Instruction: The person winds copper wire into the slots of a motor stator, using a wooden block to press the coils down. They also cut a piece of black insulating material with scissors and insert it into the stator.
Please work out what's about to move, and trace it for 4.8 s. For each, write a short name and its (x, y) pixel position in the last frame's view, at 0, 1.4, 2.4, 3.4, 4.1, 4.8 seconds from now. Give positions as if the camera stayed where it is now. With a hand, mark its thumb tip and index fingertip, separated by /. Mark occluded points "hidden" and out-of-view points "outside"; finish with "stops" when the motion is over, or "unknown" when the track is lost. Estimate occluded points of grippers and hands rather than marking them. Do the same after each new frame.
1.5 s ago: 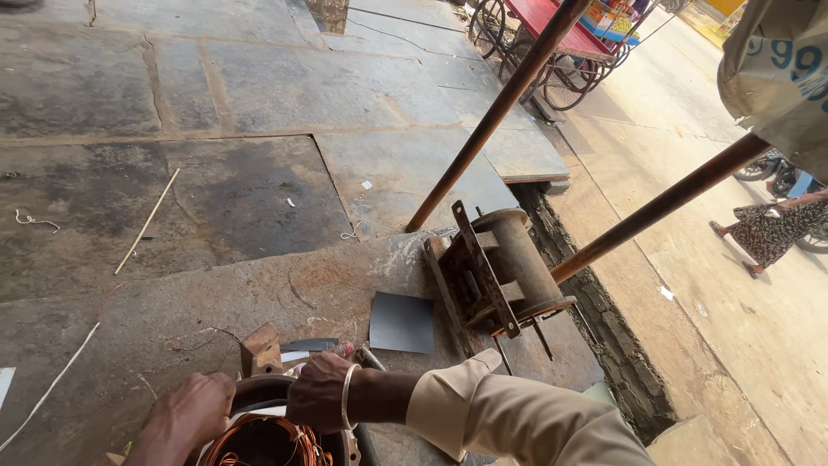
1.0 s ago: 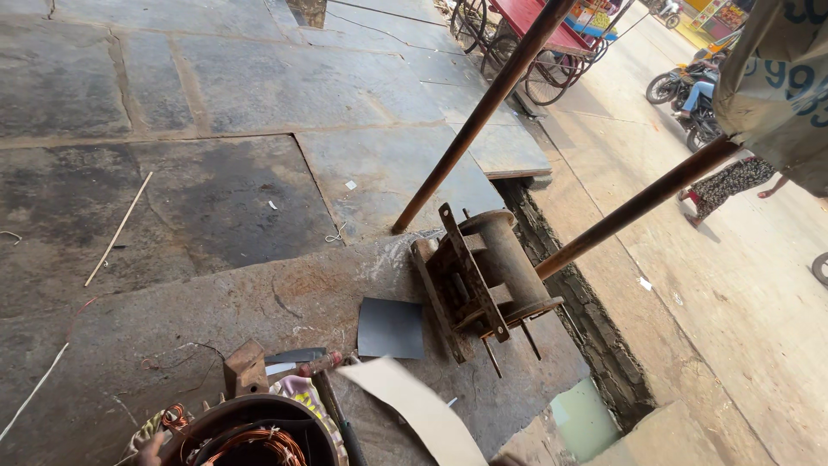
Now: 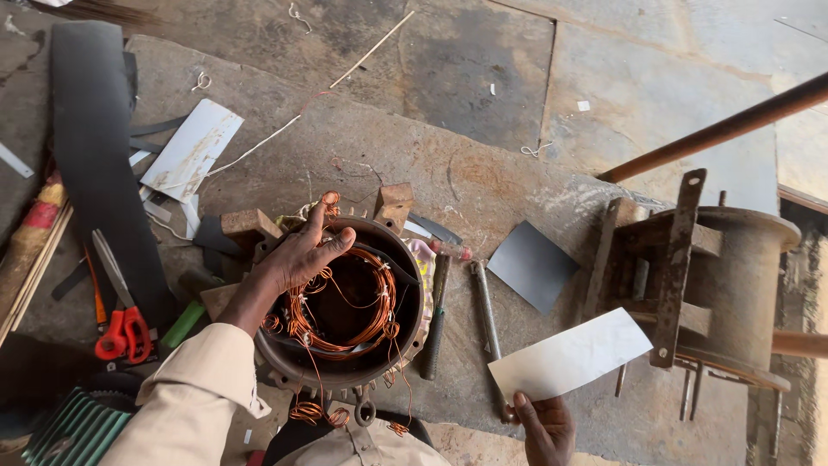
white insulating paper strip: (569, 356) (128, 366) (69, 364) (27, 229) stops
red-handled scissors: (122, 311) (122, 311) (122, 311) (137, 299) (199, 444) (170, 398)
large black insulating sheet: (101, 175) (101, 175) (101, 175) (101, 175) (148, 177) (148, 176)
left hand: (360, 228)/(330, 186) (146, 416)/(163, 401) (64, 382)/(54, 385) (19, 270)/outside (126, 302)/(118, 276) (188, 297)/(214, 291)
right hand: (522, 394)/(525, 379) (255, 443)/(246, 415) (198, 415)/(188, 408) (121, 325)/(145, 281) outside/(224, 423) (136, 430)/(205, 369)

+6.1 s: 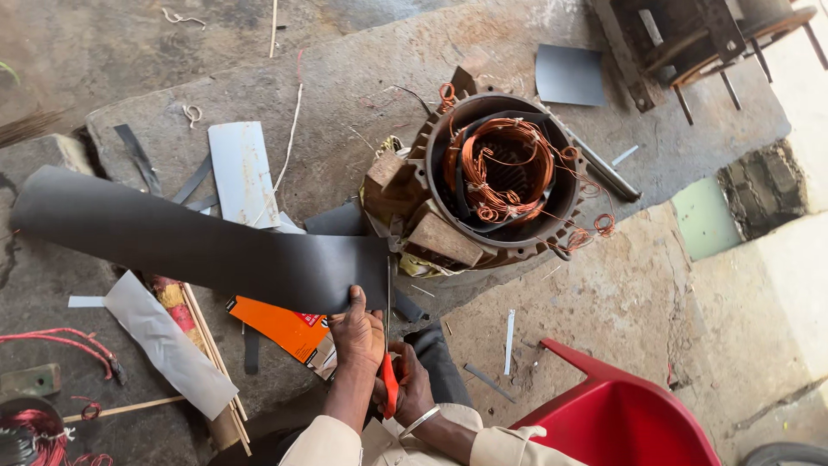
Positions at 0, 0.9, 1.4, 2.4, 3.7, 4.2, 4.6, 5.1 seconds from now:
red-handled scissors: (388, 352) (410, 340) (410, 362) (418, 368) (383, 363) (375, 364) (363, 341) (366, 337)
large black insulating sheet: (201, 249) (180, 261) (223, 259) (233, 265) (272, 284) (270, 282) (283, 281) (284, 280)
left hand: (360, 267)/(353, 270) (324, 309)/(316, 298) (330, 336)/(324, 324) (350, 343)/(344, 339) (328, 327)/(320, 322) (303, 311)/(294, 308) (311, 296)/(297, 294) (295, 295)/(284, 301)
right hand: (357, 369)/(377, 338) (403, 375)/(396, 327) (417, 403)/(407, 358) (420, 412)/(416, 350) (383, 404)/(382, 357) (369, 408)/(378, 355) (358, 382)/(364, 335) (361, 376)/(370, 333)

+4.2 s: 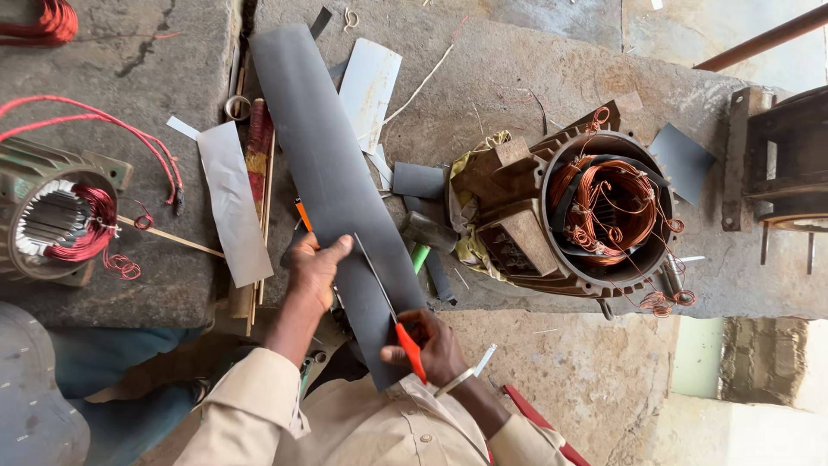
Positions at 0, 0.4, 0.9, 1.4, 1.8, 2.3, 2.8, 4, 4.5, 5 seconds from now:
red-handled scissors: (396, 320) (396, 294) (395, 293) (408, 290) (381, 276) (388, 283) (370, 274) (448, 281) (425, 284) (382, 220)
large black insulating sheet: (336, 201) (345, 207) (344, 207) (322, 189) (338, 216) (344, 215) (357, 207) (386, 157) (378, 161) (388, 140)
left hand: (365, 239)/(357, 232) (377, 230)/(364, 223) (360, 223)/(345, 223) (307, 242)/(313, 211) (302, 253)/(292, 224) (321, 267)/(301, 239) (335, 265)/(302, 232) (396, 209)/(396, 159) (377, 218)/(381, 183) (307, 184)/(300, 164)
right hand: (376, 354)/(397, 315) (377, 326)/(393, 291) (376, 324)/(397, 292) (417, 314)/(399, 274) (386, 308)/(374, 275) (387, 324)/(385, 283) (362, 313)/(358, 272) (441, 322)/(439, 268) (409, 322)/(416, 272) (365, 262)/(389, 222)

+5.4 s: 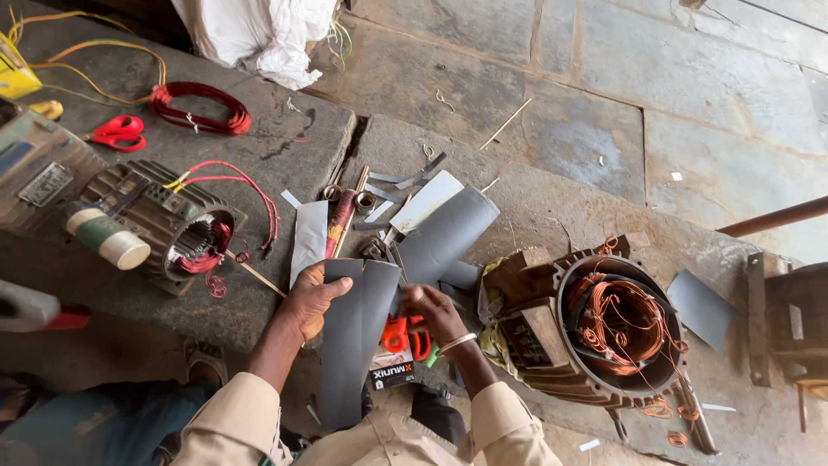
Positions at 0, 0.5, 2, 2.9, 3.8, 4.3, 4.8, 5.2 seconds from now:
white insulating paper strip: (309, 243) (309, 243) hidden (439, 354) (558, 312) (585, 284) (581, 287) (589, 284)
narrow black insulating strip: (340, 344) (342, 381) (715, 388) (694, 358) stops
narrow black insulating strip: (376, 311) (431, 265) (442, 267) stops
left hand: (364, 266)/(368, 247) (352, 301)/(348, 286) unknown
right hand: (399, 290)/(390, 285) (448, 241)/(477, 220) (732, 389)/(738, 374) (606, 355)/(604, 317) (597, 343)/(588, 328) (606, 350)/(602, 340) (608, 352)/(610, 340) (613, 345)/(610, 330)

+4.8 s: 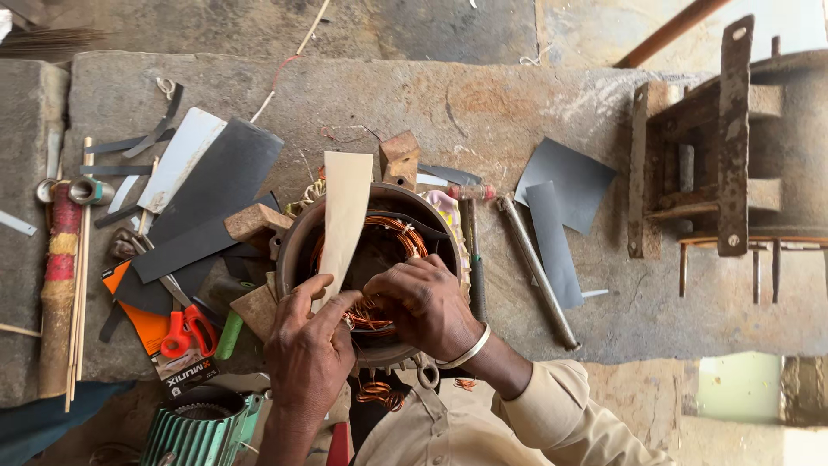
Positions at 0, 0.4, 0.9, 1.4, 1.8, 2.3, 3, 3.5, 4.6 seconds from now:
white insulating paper strip: (343, 227) (341, 223) (340, 222) (340, 224) (352, 224) (343, 226) (341, 230) (336, 225) (366, 218)
left hand: (341, 325)/(351, 295) (354, 308)/(350, 296) (363, 297)/(351, 295) (369, 301)/(355, 297) (369, 303)/(358, 295) (364, 305)/(358, 296) (360, 308)/(353, 303) (361, 307)/(348, 304) (388, 294)/(371, 296)
right hand: (378, 304)/(373, 291) (378, 296)/(364, 282) (367, 328)/(379, 305) (395, 320)/(410, 324) (380, 321)/(388, 324) (387, 336)/(394, 327) (396, 332)/(416, 324) (399, 316)/(398, 301) (430, 296)/(427, 284)

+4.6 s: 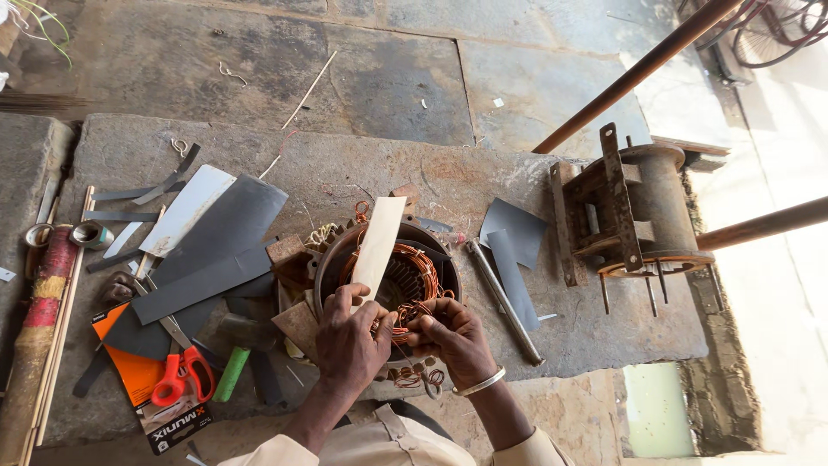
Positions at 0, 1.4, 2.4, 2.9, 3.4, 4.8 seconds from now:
white insulating paper strip: (376, 252) (326, 286) (222, 359) (201, 369) (190, 327) outside
motor stator with copper coils: (386, 287) (386, 287) (376, 315) (386, 317) (391, 324) (348, 320)
left hand: (395, 316)/(380, 319) (319, 307)/(311, 312) (240, 370)/(243, 367) (273, 371)/(285, 382) (258, 334)/(264, 337) outside
right hand: (428, 317)/(423, 310) (532, 299)/(523, 292) (449, 281)/(442, 268) (473, 250)/(468, 245) (420, 197)/(413, 218) (350, 333)/(330, 330)

